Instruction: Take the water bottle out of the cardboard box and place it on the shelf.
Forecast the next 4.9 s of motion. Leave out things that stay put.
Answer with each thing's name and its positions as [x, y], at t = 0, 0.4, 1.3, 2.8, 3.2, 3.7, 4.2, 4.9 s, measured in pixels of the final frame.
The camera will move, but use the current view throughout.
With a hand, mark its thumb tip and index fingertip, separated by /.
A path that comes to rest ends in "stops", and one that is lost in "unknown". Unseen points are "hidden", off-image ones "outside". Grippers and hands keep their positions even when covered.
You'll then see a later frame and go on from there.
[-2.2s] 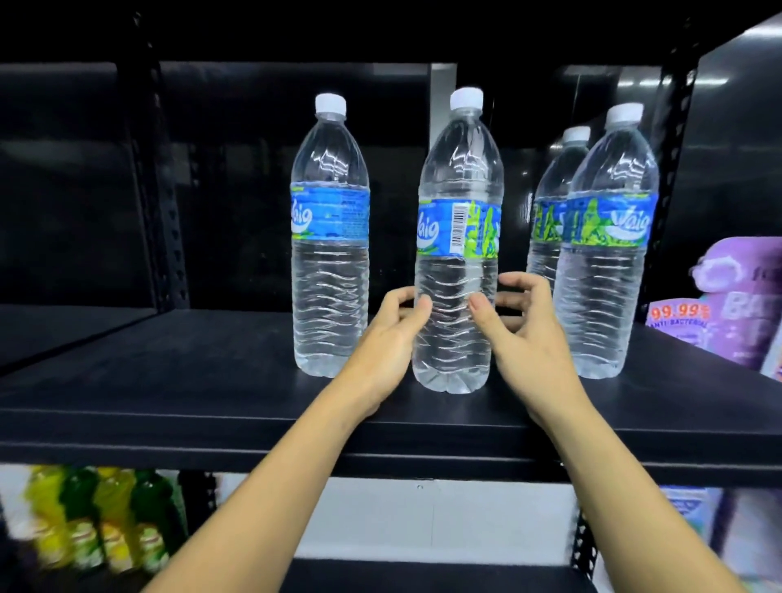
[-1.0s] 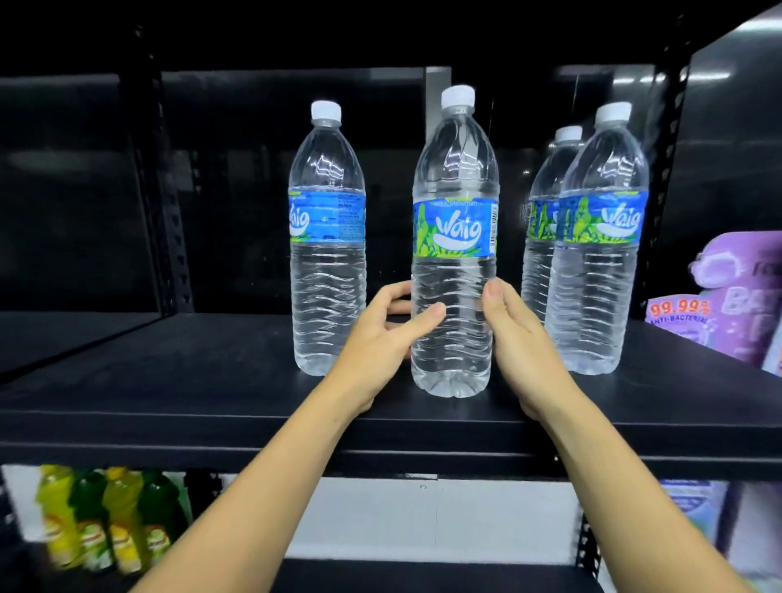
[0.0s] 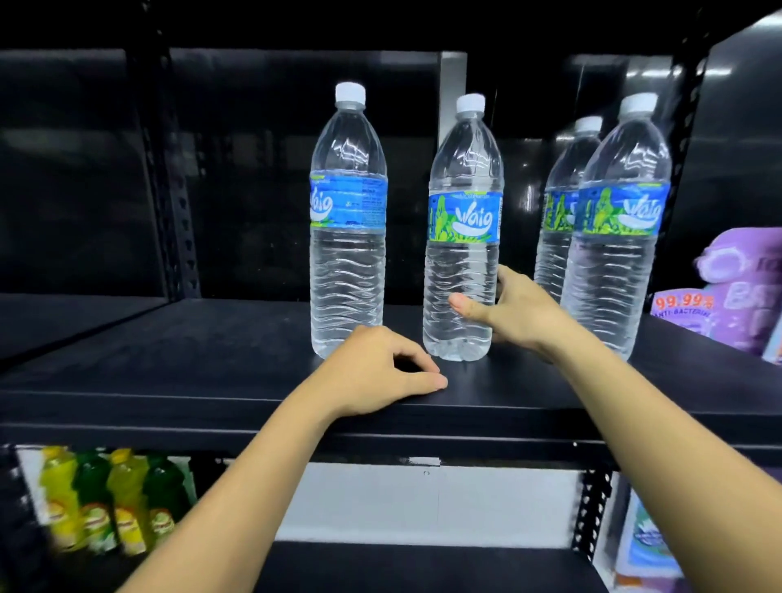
clear water bottle with blue label: [463, 236] [446, 233] [441, 232] [425, 232] stops
clear water bottle with blue label: [348, 230] [348, 230] [348, 230] [363, 235] [430, 238] [472, 239] [460, 236] [453, 235]
left hand: [444, 380]/[439, 379] [443, 379]/[439, 376] [388, 316]/[395, 303] [340, 292]/[333, 266] [407, 310]/[398, 267] [453, 318]/[441, 270] [444, 309]/[436, 264] [436, 310]/[416, 249]
right hand: [445, 300]/[456, 279] [425, 286]/[446, 273] [431, 277]/[467, 248] [349, 314]/[367, 269] [420, 328]/[424, 278] [471, 327]/[466, 277] [450, 312]/[455, 272] [443, 314]/[481, 248]

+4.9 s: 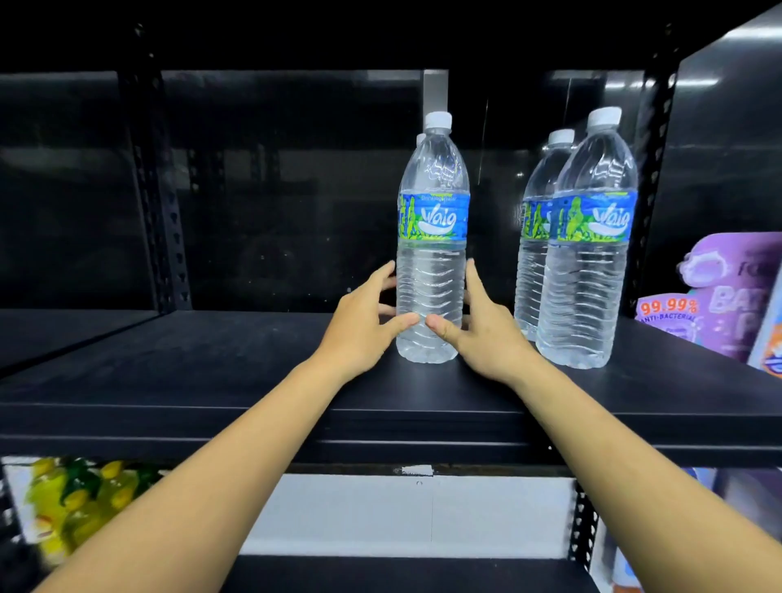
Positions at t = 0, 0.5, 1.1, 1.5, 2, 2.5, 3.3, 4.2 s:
clear water bottle with blue label: [433, 245] [429, 242] [427, 244] [446, 232] stops
left hand: [417, 317]/[397, 259] [420, 334]/[405, 245] [420, 338]/[405, 250] [428, 358]/[410, 278] [579, 509]/[539, 424] outside outside outside
right hand: [423, 322]/[460, 257] [430, 336]/[459, 245] [433, 337]/[463, 247] [447, 345]/[474, 272] [599, 512]/[587, 418] outside outside outside

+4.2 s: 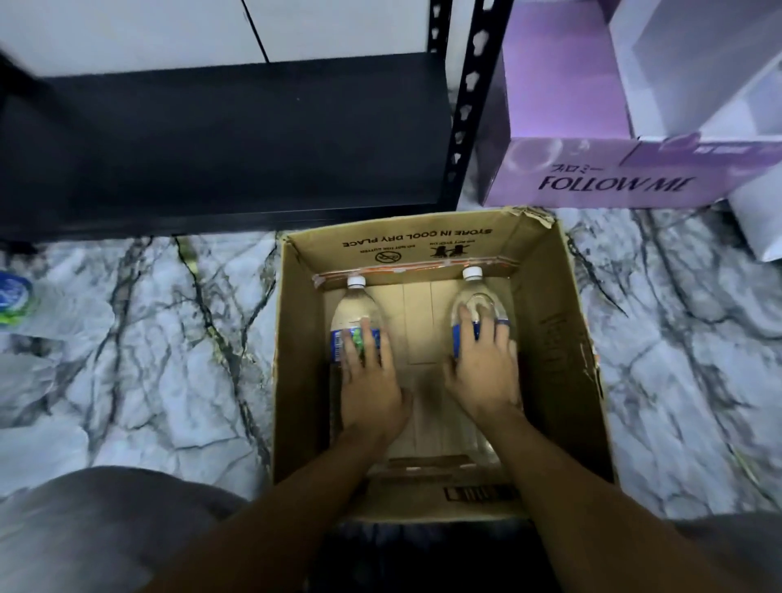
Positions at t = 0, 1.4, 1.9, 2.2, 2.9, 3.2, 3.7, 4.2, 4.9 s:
clear water bottle with blue label: [360, 364] [384, 366] [378, 374] outside hidden hidden hidden hidden hidden
left hand: [409, 383]/[379, 323] [409, 385]/[370, 321] [407, 369]/[360, 314] unknown
right hand: [444, 362]/[465, 305] [444, 365]/[486, 335] [456, 376]/[490, 326] unknown

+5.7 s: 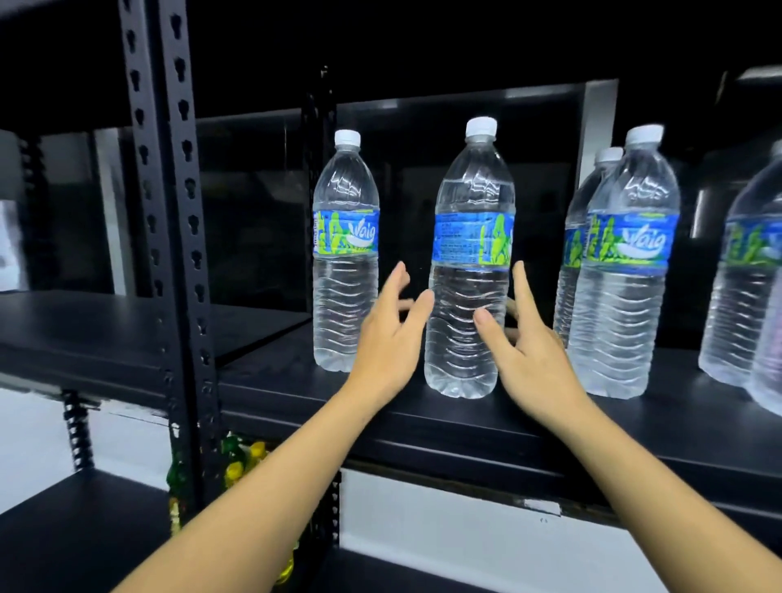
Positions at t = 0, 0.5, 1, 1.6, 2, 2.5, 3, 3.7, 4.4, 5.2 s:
clear water bottle with blue label: [470, 267] [470, 264] [472, 265] [477, 265] [477, 265] [468, 262] [458, 258] stops
left hand: [435, 294]/[408, 262] [460, 318]/[457, 296] [468, 339]/[438, 290] [459, 336]/[448, 306] [459, 327]/[453, 310] [447, 386]/[436, 353] [445, 385]/[439, 377] [445, 383]/[441, 383] [356, 300]/[351, 273] [333, 290]/[328, 272]
right hand: [476, 311]/[518, 255] [472, 315]/[508, 262] [484, 305]/[494, 286] [483, 308]/[495, 298] [473, 326]/[490, 299] [454, 319]/[475, 299] [441, 306]/[457, 297] [445, 300]/[456, 291] [399, 285]/[413, 284] [348, 296]/[363, 279]

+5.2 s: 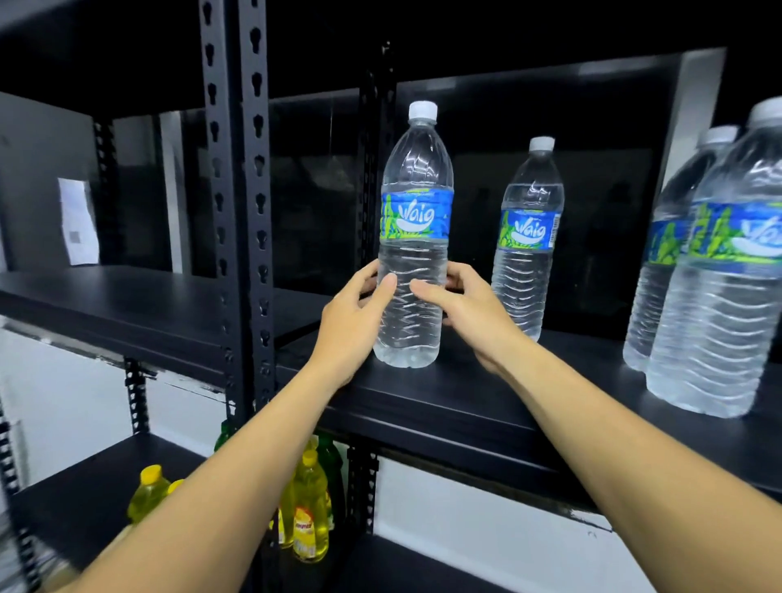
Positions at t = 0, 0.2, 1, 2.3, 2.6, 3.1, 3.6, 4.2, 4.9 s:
clear water bottle with blue label: [413, 242] [418, 243] [525, 251] [533, 251] [530, 248] [536, 276] [536, 276] [536, 276] hidden
left hand: [394, 277]/[388, 258] [397, 277]/[390, 258] [501, 306]/[493, 273] [514, 327]/[507, 249] [514, 335]/[498, 248] [505, 354]/[500, 286] [558, 452]/[540, 406] outside unknown
right hand: [410, 284]/[423, 267] [407, 289]/[433, 270] [516, 309]/[530, 277] [524, 330]/[560, 260] [521, 333]/[575, 256] [541, 343]/[559, 292] [643, 428]/[642, 362] outside unknown

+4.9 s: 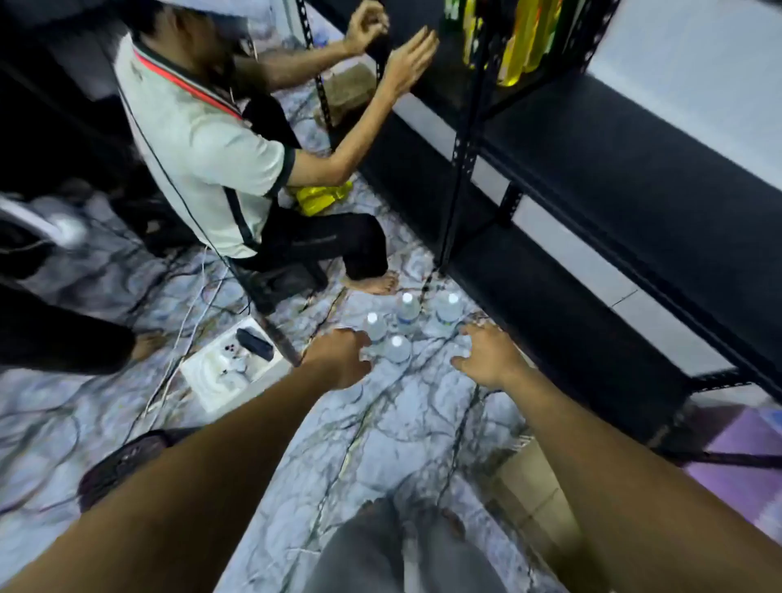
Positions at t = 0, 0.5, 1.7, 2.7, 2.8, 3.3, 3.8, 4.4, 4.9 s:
clear water bottle with blue label: [350, 391] [350, 391] [369, 387] [497, 226] [523, 195] [634, 109] [668, 87] stops
clear water bottle with blue label: [396, 355] [396, 355] [412, 376] [602, 246] [644, 218] [743, 168] [750, 134] [754, 143] [756, 142]
left hand: [369, 362]/[368, 340] [351, 408]/[332, 389] [378, 386]/[358, 361] [529, 222]/[507, 167] [560, 185]/[538, 129] [680, 89]/[677, 30] [725, 63]/[711, 6] [693, 79]/[676, 25] [688, 179]/[691, 172]
right hand: [449, 360]/[463, 335] [398, 380]/[417, 360] [405, 376]/[420, 356] [596, 224]/[662, 216] [642, 189]/[718, 181] [765, 121]/outside [754, 104]/outside [727, 133]/outside [714, 199]/[733, 185]

